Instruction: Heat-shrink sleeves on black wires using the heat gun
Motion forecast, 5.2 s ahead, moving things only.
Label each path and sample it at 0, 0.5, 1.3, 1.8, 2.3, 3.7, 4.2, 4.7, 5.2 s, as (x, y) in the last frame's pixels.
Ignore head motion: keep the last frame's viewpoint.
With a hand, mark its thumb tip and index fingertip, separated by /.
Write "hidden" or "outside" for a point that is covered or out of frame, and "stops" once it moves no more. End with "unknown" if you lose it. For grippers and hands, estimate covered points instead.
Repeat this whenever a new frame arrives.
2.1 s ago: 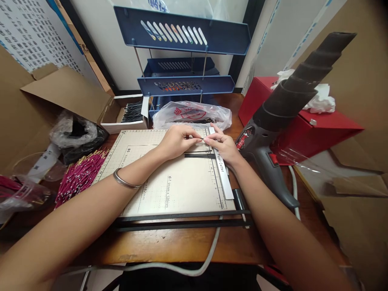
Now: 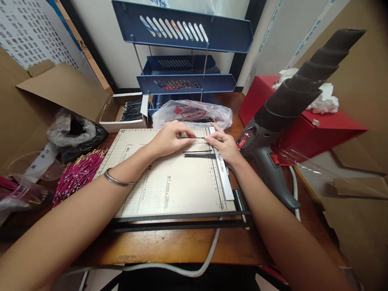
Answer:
right hand: (203, 137)/(205, 140) (202, 137)/(205, 140) (203, 138)/(205, 141) (203, 138)/(205, 141) (202, 138)/(204, 139) (210, 136)/(211, 125) (207, 141)/(210, 124) stops

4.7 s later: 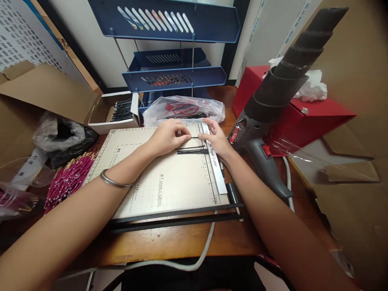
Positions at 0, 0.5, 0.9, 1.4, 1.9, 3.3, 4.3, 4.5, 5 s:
thin black wire: (189, 137) (190, 137) (190, 137) (190, 137) (190, 137) (189, 133) (189, 128) stops
left hand: (191, 136)/(189, 139) (191, 136)/(189, 140) (191, 137)/(190, 139) (191, 137)/(190, 139) (191, 137)/(190, 139) (190, 132)/(189, 135) (189, 128)/(188, 130) stops

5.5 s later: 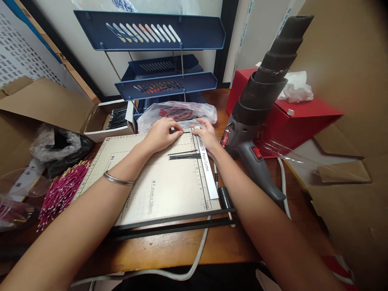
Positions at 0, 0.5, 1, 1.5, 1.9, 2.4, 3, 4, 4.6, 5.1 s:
thin black wire: hidden hidden hidden hidden (183, 152) (188, 150) (186, 145) (183, 138) stops
left hand: (182, 132)/(181, 134) (182, 132)/(181, 134) (182, 132)/(182, 133) (183, 132)/(182, 134) (182, 131)/(182, 134) (188, 145)/(187, 148) (187, 144)/(188, 147) (183, 138)/(182, 140) stops

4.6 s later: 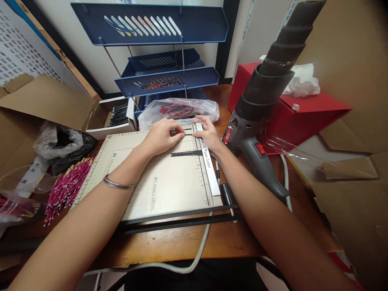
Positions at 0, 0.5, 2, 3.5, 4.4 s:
thin black wire: hidden hidden (186, 152) (192, 150) (185, 139)
left hand: (183, 134)/(182, 137) (184, 134)/(183, 136) (184, 131)/(184, 134) (193, 148)/(192, 152) (184, 138)/(184, 140)

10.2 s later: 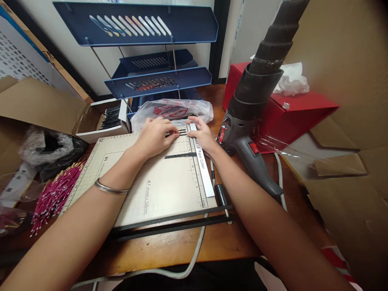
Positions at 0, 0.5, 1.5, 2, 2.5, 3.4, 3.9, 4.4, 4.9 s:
thin black wire: hidden (181, 154) (187, 153) (187, 152) (180, 142) (179, 137) stops
left hand: (178, 134)/(177, 137) (178, 134)/(177, 137) (187, 151)/(186, 155) (186, 151)/(186, 156) (177, 141)/(177, 145) (178, 137)/(176, 140) stops

